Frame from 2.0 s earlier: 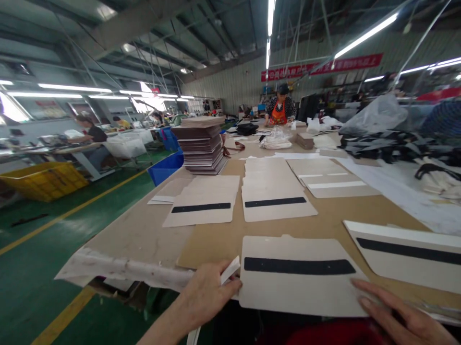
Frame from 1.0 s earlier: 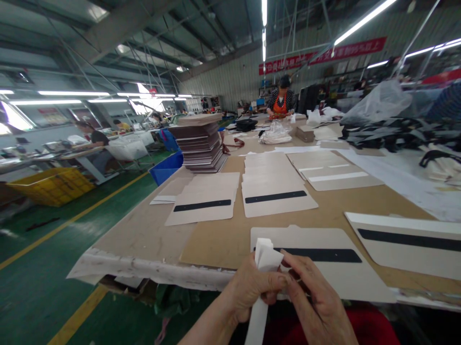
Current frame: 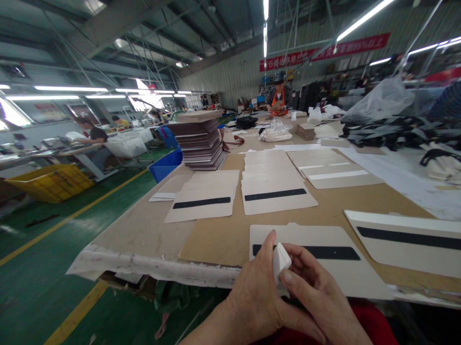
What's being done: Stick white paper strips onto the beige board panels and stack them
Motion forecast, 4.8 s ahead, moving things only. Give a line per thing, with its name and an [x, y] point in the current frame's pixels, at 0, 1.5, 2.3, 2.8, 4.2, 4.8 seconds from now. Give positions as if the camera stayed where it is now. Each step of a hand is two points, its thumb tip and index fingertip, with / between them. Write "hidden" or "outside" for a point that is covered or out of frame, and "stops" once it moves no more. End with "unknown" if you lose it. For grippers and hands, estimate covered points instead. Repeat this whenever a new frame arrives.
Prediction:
bundle of white paper strips: [281, 268] [270, 295] [268, 291] [268, 259] [252, 277] [236, 250]
white paper strip: hidden hidden [279, 271] [276, 283] [319, 280] [345, 290]
left hand: [325, 343]/[279, 238] [290, 265]/[292, 277] [284, 258]/[291, 269] [276, 251]/[298, 285] [271, 247]/[273, 253] [197, 205]/[201, 210]
right hand: [283, 267]/[274, 253] [293, 250]/[291, 256] [292, 253]/[291, 258] [296, 248]/[294, 254] [308, 242]/[310, 240] [336, 265]/[336, 267]

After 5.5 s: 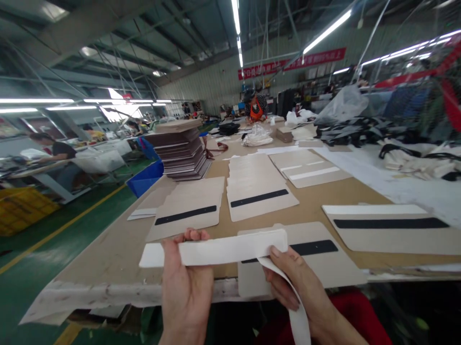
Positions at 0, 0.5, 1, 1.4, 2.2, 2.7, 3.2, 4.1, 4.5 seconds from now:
bundle of white paper strips: [216, 251] [253, 302] [232, 294] [239, 287] [207, 249] [234, 270] [231, 272] [232, 270] [226, 268]
white paper strip: [295, 302] [318, 306] [308, 291] [284, 300] [325, 251] [293, 222] [268, 230] [267, 233] [279, 231]
left hand: [171, 243]/[178, 241] [215, 281]/[270, 319] [245, 276]/[248, 279] [260, 271]/[259, 270] [223, 247]/[226, 250] [254, 271]/[256, 259] [250, 270]/[253, 260] [253, 277]/[248, 246] [245, 275]/[248, 245]
right hand: [273, 248]/[269, 267] [276, 273]/[266, 280] [276, 242]/[267, 241] [258, 255]/[247, 260] [316, 244]/[316, 253] [277, 217]/[281, 223] [254, 229]/[257, 233] [253, 231]/[256, 234] [310, 225]/[309, 227]

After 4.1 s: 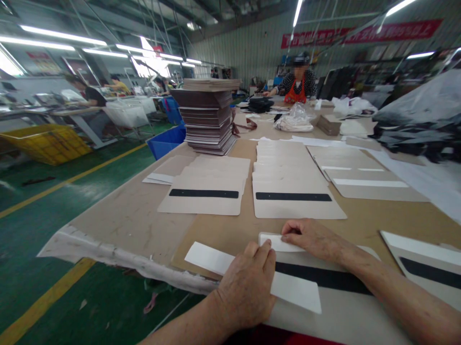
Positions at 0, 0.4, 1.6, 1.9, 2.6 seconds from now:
bundle of white paper strips: [251, 276] [243, 271] [236, 267] [241, 265] [245, 260]
beige board panel with black stripe: [331, 286] [331, 286] [331, 286] [331, 286] [318, 286]
white paper strip: [303, 245] [320, 248] [310, 245] stops
left hand: [276, 295]/[273, 253] [266, 288]/[273, 251] [254, 282]/[270, 249] [266, 277]/[278, 245] [277, 269]/[283, 245]
right hand: [283, 237]/[285, 242] [371, 256]/[364, 256] [365, 248]/[370, 248] [373, 251]/[361, 253] [372, 271]/[334, 245]

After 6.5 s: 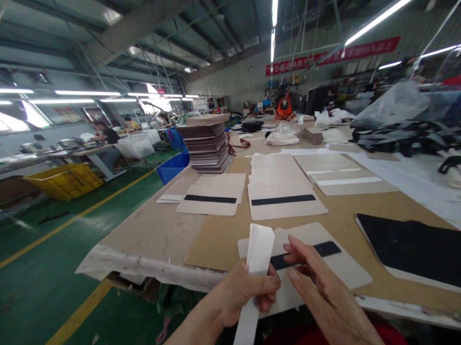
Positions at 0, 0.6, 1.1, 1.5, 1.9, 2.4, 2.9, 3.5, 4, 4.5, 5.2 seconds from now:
bundle of white paper strips: [254, 283] [265, 284] [226, 295] [224, 294] [227, 261] [228, 261] [228, 261] [225, 258] [219, 258] stops
beige board panel with black stripe: [303, 264] [303, 264] [296, 265] [294, 257] stops
white paper strip: hidden [277, 262] [306, 251] [326, 245] [262, 223] [263, 226] [267, 226] [278, 225] stops
left hand: [282, 282]/[275, 284] [295, 279]/[289, 292] [260, 329]/[248, 293] [245, 302]/[246, 291] [244, 258]/[249, 253] [243, 261]/[248, 251] [243, 261]/[248, 252] [239, 262]/[249, 252] [236, 260]/[248, 250] stops
right hand: [293, 271]/[287, 243] [279, 266]/[273, 269] unknown

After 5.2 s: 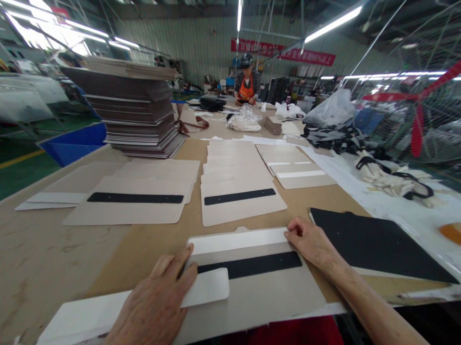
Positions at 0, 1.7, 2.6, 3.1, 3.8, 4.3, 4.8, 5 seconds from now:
bundle of white paper strips: [140, 305] [136, 298] hidden hidden outside [28, 250] [23, 259] outside
beige board panel with black stripe: [251, 275] [250, 282] [367, 237] [386, 244] [330, 246] stops
beige board panel with black stripe: [135, 196] [135, 196] [135, 196] [135, 196] [135, 196] [135, 196] [113, 242] [140, 304]
white paper strip: [240, 240] [294, 310] [361, 218] [423, 233] hidden hidden hidden hidden
left hand: [171, 300]/[196, 269] [177, 286]/[194, 257] unknown
right hand: [289, 233]/[291, 234] [290, 241]/[291, 226] [398, 226]/[395, 216] [313, 212]/[309, 203] [247, 234]/[239, 229] [149, 233]/[162, 231] [145, 255]/[151, 262] [208, 311]/[208, 302]

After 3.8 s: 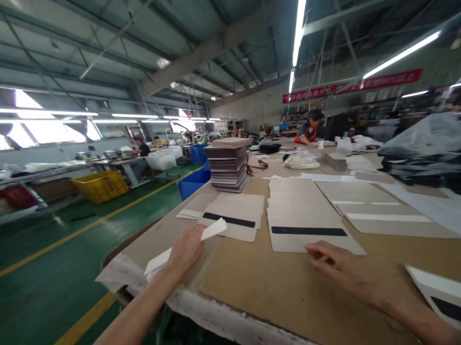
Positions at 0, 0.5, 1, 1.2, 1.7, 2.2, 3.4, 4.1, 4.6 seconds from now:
bundle of white paper strips: [186, 246] [184, 236] [190, 239] [193, 276] [253, 315] outside outside [248, 315] [248, 315]
beige board panel with black stripe: [230, 218] [230, 218] [226, 239] [246, 280] [326, 324] [335, 327] stops
white paper strip: hidden hidden hidden hidden hidden hidden outside [300, 274] [301, 276]
left hand: [201, 239]/[209, 233] [207, 226]/[205, 222] [193, 240]/[193, 244] [203, 274]/[205, 275] [260, 321]/[260, 337] outside outside [264, 322]/[272, 299] [265, 322]/[270, 300]
right hand: [319, 259]/[310, 255] [240, 241]/[245, 243] [245, 251]/[247, 258] [292, 301]/[288, 304] outside outside/[311, 315] [421, 268]/[399, 264] [275, 269]/[275, 271] [277, 272]/[274, 272]

